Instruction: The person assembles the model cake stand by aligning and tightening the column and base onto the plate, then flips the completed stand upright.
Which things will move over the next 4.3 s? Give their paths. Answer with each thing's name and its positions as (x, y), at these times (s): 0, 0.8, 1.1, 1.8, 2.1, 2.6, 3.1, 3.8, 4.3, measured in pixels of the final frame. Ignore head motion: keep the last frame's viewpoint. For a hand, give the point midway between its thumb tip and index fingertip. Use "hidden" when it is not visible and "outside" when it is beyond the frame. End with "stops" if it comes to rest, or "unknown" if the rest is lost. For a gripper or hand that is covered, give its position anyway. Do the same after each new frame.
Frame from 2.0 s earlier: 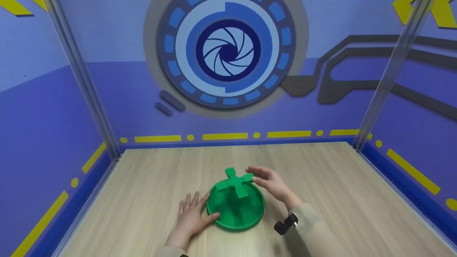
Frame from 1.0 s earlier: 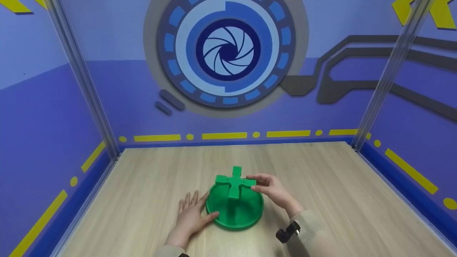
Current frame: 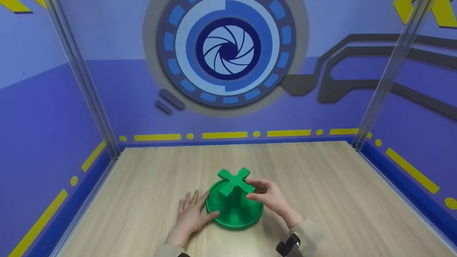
right hand: (249, 190) (243, 194) (247, 190) (250, 175) (251, 177) (252, 182) (251, 185) (249, 191) (244, 193)

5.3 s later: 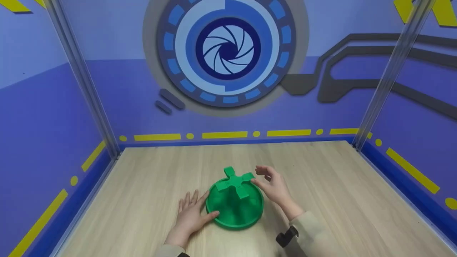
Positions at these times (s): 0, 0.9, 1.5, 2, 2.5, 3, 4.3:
right hand: (256, 175) (253, 184) (251, 189) (248, 192) (245, 193) (242, 196) (253, 179)

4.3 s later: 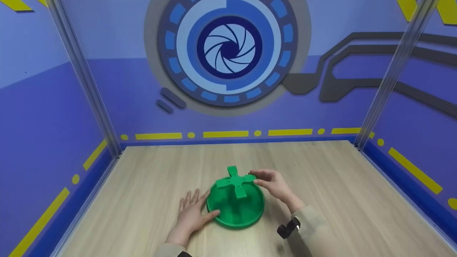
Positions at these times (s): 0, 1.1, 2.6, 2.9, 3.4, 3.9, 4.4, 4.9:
right hand: (254, 179) (252, 187) (248, 192) (247, 193) (247, 193) (254, 195) (263, 203) (262, 206)

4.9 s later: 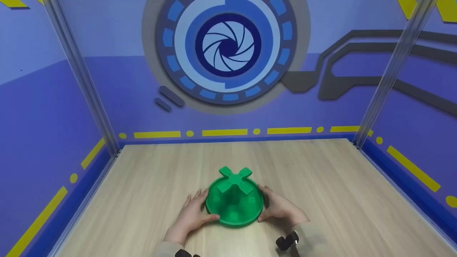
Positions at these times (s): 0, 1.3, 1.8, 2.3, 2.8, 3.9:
green cross-shaped base with column: (235, 178) (235, 163) (232, 149) (232, 147) hidden hidden
round green plate: (235, 203) (235, 192) (234, 179) (234, 176) (235, 181) (237, 185)
left hand: (217, 204) (210, 193) (208, 184) (207, 179) (207, 178) (209, 183)
right hand: (261, 204) (261, 192) (264, 180) (266, 178) (267, 177) (268, 182)

